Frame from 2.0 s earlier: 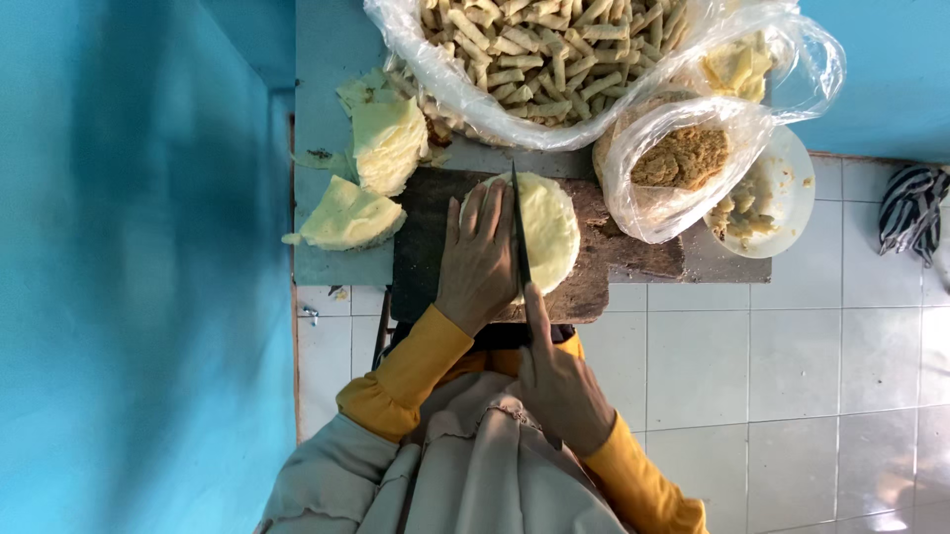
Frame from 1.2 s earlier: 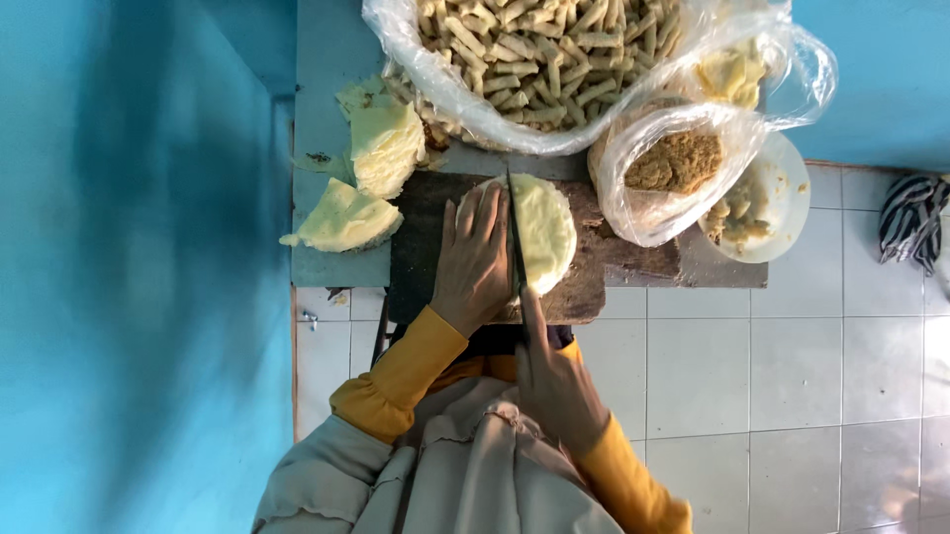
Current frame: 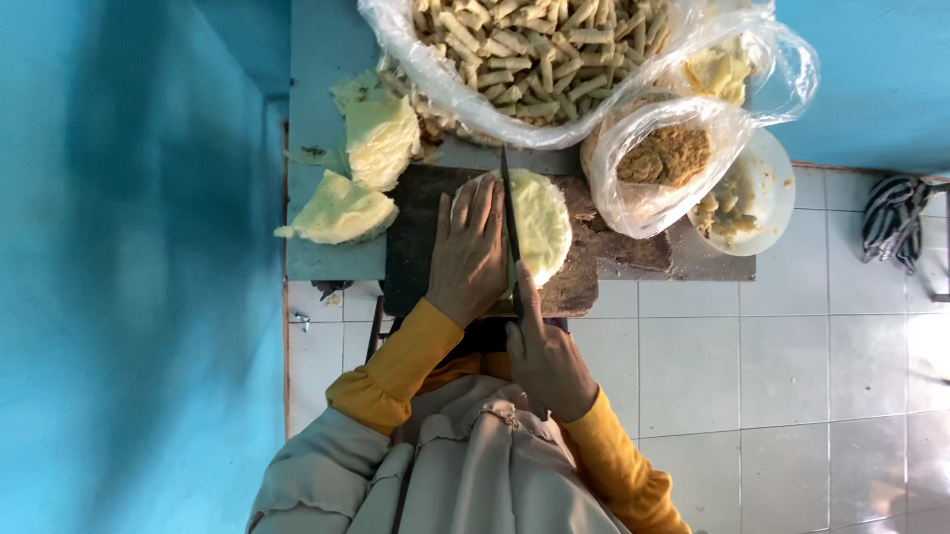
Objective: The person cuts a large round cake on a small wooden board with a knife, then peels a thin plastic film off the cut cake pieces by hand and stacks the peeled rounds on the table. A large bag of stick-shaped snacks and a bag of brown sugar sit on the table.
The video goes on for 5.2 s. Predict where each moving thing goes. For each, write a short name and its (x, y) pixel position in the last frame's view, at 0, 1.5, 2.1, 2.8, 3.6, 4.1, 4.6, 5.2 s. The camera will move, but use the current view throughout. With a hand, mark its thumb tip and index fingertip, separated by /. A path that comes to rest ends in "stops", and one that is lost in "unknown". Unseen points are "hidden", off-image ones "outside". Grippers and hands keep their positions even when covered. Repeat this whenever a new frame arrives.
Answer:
large knife with blue handle: (514, 243) (550, 361) (549, 291) (510, 243) (504, 260) (513, 317) (650, 264) (631, 157)
half-round pale cake piece: hidden hidden (475, 227) (476, 231) (468, 224) (447, 205) (504, 244) (561, 262)
left hand: (508, 240)/(494, 186) (510, 223)/(481, 161) (476, 190)/(451, 168) (477, 210)/(452, 174) (468, 203)/(443, 163) (446, 180)/(413, 144) (472, 235)/(457, 208) (545, 304)/(527, 276)
right hand: (519, 347)/(536, 288) (588, 469)/(585, 395) (558, 363)/(571, 292) (519, 306)/(531, 239) (515, 372)/(532, 312) (514, 416)/(538, 344) (594, 352)/(601, 306) (597, 247)/(618, 182)

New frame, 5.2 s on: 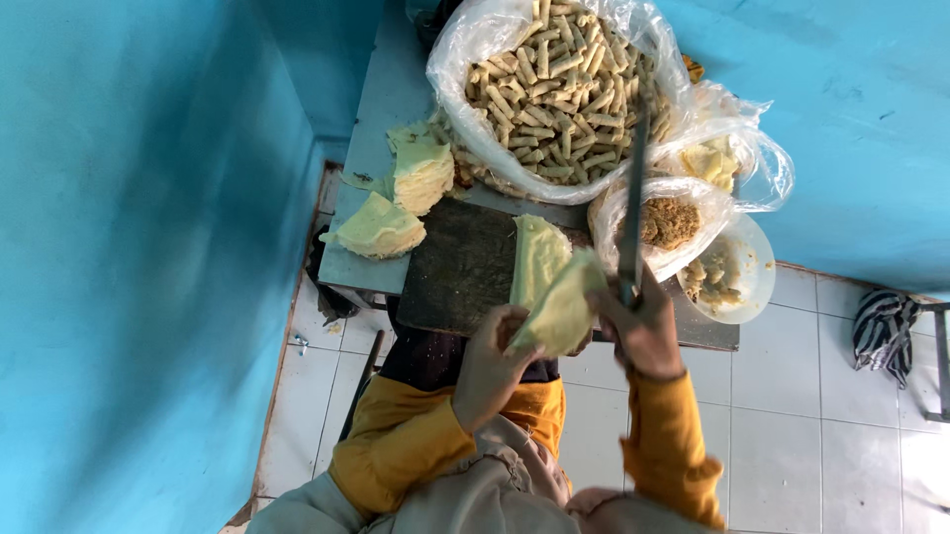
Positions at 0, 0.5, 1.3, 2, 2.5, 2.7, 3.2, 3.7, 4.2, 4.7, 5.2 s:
large knife with blue handle: (632, 223) (565, 182) (553, 169) (597, 262) (528, 300) (524, 300) (521, 302) (514, 280) (512, 279) (513, 274) (511, 264)
pale yellow layered cake: (539, 255) (539, 255) (541, 268) (517, 268) (533, 264) (534, 265) (539, 264) stops
half-round pale cake piece: (561, 307) (551, 263) (540, 263) (512, 268) (517, 267) (519, 268) hidden hidden hidden hidden hidden
left hand: (542, 345)/(529, 317) (541, 307)/(524, 289) (566, 277)/(519, 245) (506, 268)/(499, 260) (506, 294)/(497, 239) (506, 294)/(499, 243) (504, 258)/(502, 229) (509, 281)/(500, 248) stops
right hand: (595, 297)/(620, 243) (561, 244)/(574, 186) (556, 242)/(573, 193) (593, 330)/(587, 306) (534, 375)/(549, 318) (530, 378)/(546, 321) (523, 381)/(539, 324) (523, 355)/(535, 299) (524, 356)/(534, 299) (524, 348)/(532, 294) (527, 347)/(535, 292)

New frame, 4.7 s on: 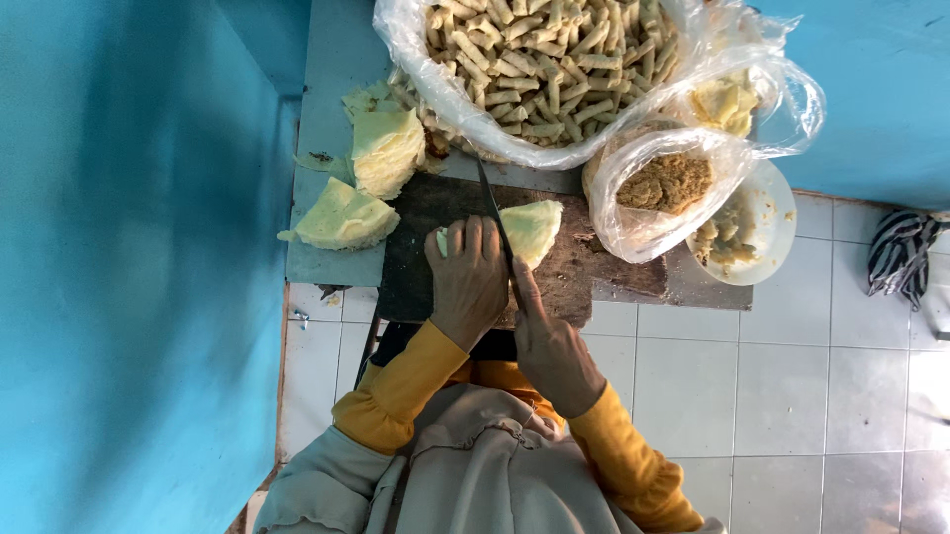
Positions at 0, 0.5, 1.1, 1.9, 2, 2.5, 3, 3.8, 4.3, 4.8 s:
large knife with blue handle: (505, 246) (503, 233) (506, 259) (519, 298) (529, 323) (530, 323) (528, 317) (543, 314) (542, 309) (583, 289)
pale yellow cake wedge: (448, 242) (445, 243) (446, 244) (448, 243) (447, 242) (488, 247) (493, 268) (329, 269) (337, 239) (310, 266)
left hand: (500, 254)/(486, 220) (504, 256)/(492, 222) (501, 243)/(489, 217) (504, 244)/(490, 214) (505, 244)/(493, 212) (513, 262)/(474, 213) (520, 274)/(480, 233) (376, 256)/(326, 237) (360, 207)/(320, 191) (492, 211)/(462, 180)
right hand: (521, 324)/(526, 268) (525, 320)/(530, 261) (523, 340)/(535, 282) (532, 365)/(539, 329) (532, 392)/(544, 365) (527, 393)/(548, 351) (541, 386)/(555, 326) (557, 369)/(563, 308) (560, 367)/(566, 304) (580, 367)/(616, 305)

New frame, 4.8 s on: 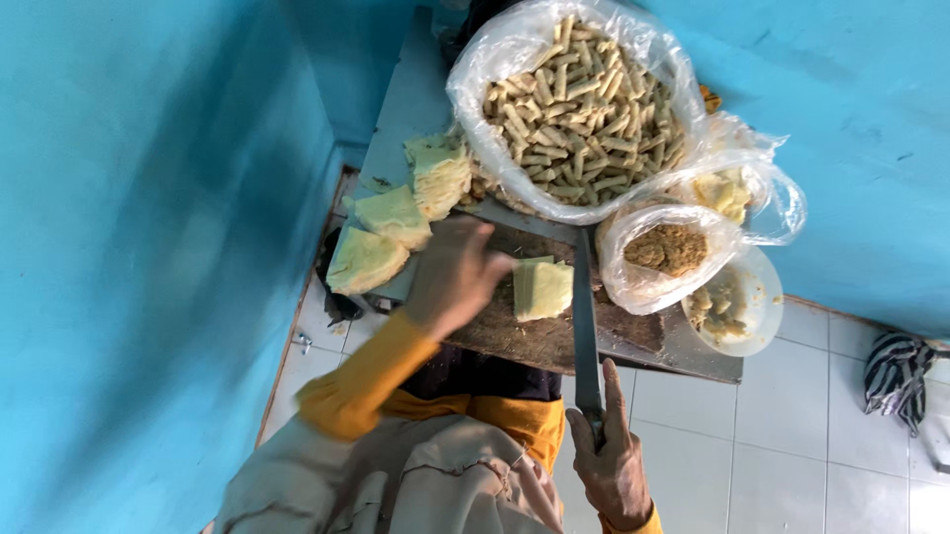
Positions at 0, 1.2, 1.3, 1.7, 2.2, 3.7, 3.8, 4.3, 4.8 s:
large knife with blue handle: (585, 341) (586, 346) (584, 338) (562, 316) (454, 186) (441, 160) stops
pale yellow layered cake: (542, 289) (400, 151) (397, 158) stops
clear plastic cake bag: (739, 190) (739, 190) (739, 190) (739, 190) (739, 190) (730, 167) (736, 163) (822, 114) (538, 246)
round pale layered cake: (721, 194) (721, 194) (721, 194) (721, 194) (721, 194) (729, 184) (735, 180) (809, 138) (538, 259)
left hand: (512, 254)/(488, 226) (391, 136)/(383, 136) (391, 147)/(375, 136) (383, 130)/(362, 116) (437, 196)/(439, 180) (427, 191)/(400, 153) (437, 191)/(411, 151) (562, 189)/(571, 176) (473, 228)/(509, 219)
right hand: (575, 415)/(615, 360) (570, 406)/(598, 360) (569, 403)/(597, 359) (555, 374)/(574, 329) (436, 199)/(433, 175) (773, 108)/(771, 97) (781, 103)/(777, 84) (943, 56)/(928, 40) (633, 250)/(653, 219)

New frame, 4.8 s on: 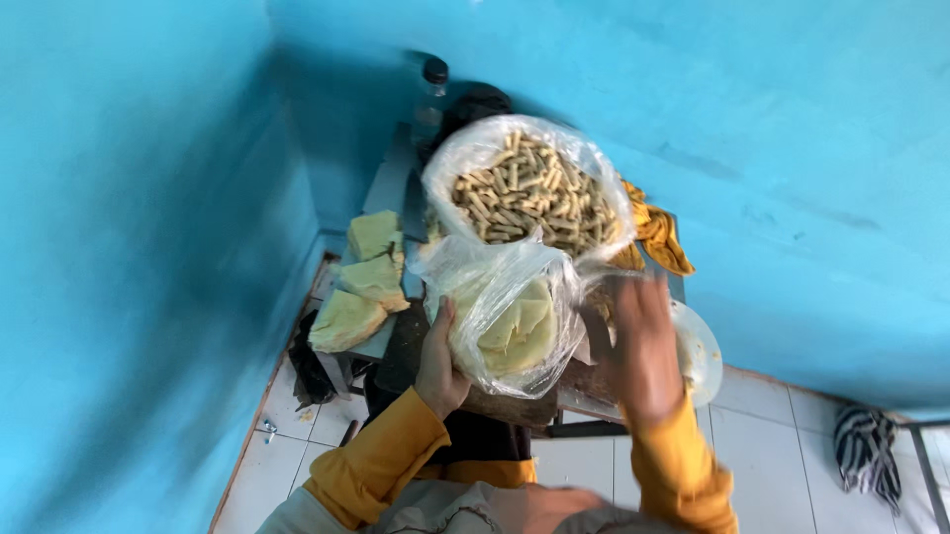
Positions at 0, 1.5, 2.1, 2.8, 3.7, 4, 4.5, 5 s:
clear plastic cake bag: (505, 311) (488, 324) (397, 152) (403, 153) (402, 156) (402, 156) (403, 157) (410, 156)
round pale layered cake: (505, 322) (670, 412) (614, 436) (578, 443) (562, 415) (557, 416) (567, 444) (563, 445)
left hand: (446, 297)/(478, 290) (404, 327)/(416, 300) (423, 172)/(419, 141) (453, 179)/(450, 153) (361, 118)/(362, 132) (412, 143)/(370, 123) (462, 168)/(446, 151) (445, 150)/(436, 144)
right hand: (584, 308)/(596, 279) (701, 436)/(694, 401) (644, 442)/(637, 415) (620, 461)/(612, 441) (601, 430)/(591, 405) (600, 432)/(587, 412) (601, 437)/(590, 420) (598, 438)/(590, 421)

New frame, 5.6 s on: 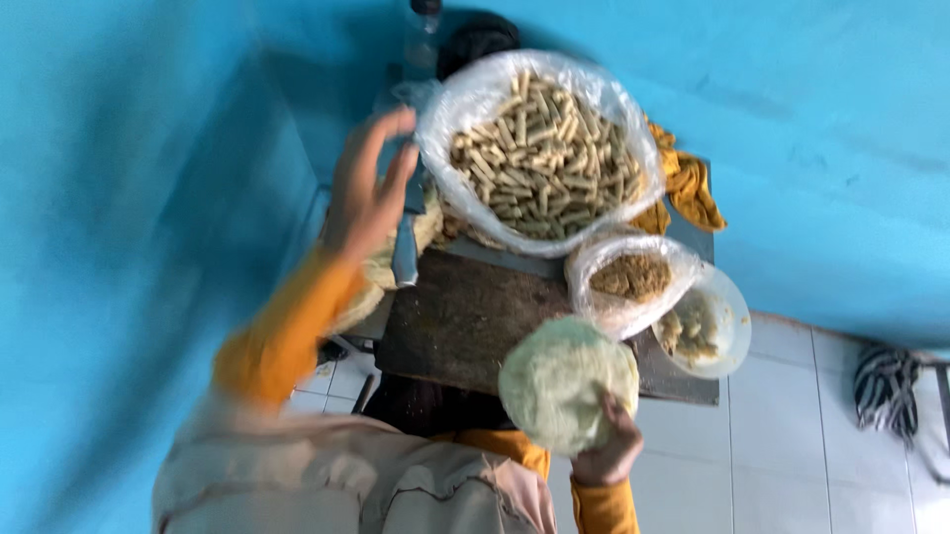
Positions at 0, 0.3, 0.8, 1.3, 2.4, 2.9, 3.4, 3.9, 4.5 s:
round pale layered cake: (568, 384) (532, 343) (514, 336) (517, 344) (493, 322) (506, 298) stops
left hand: (409, 147)/(406, 118) (455, 353)/(457, 313) (447, 356)/(433, 306) (427, 361)/(474, 343) (454, 329)/(471, 325) (483, 312)/(500, 317) (489, 306)/(508, 305) (506, 313)/(513, 287) (500, 309)/(502, 283)
right hand: (597, 408)/(597, 384) (582, 363)/(562, 334) (561, 346)/(545, 325) (559, 360)/(549, 335) (512, 334)/(536, 309) (494, 327)/(514, 318) (511, 319)/(517, 311) (531, 326)/(537, 315) outside

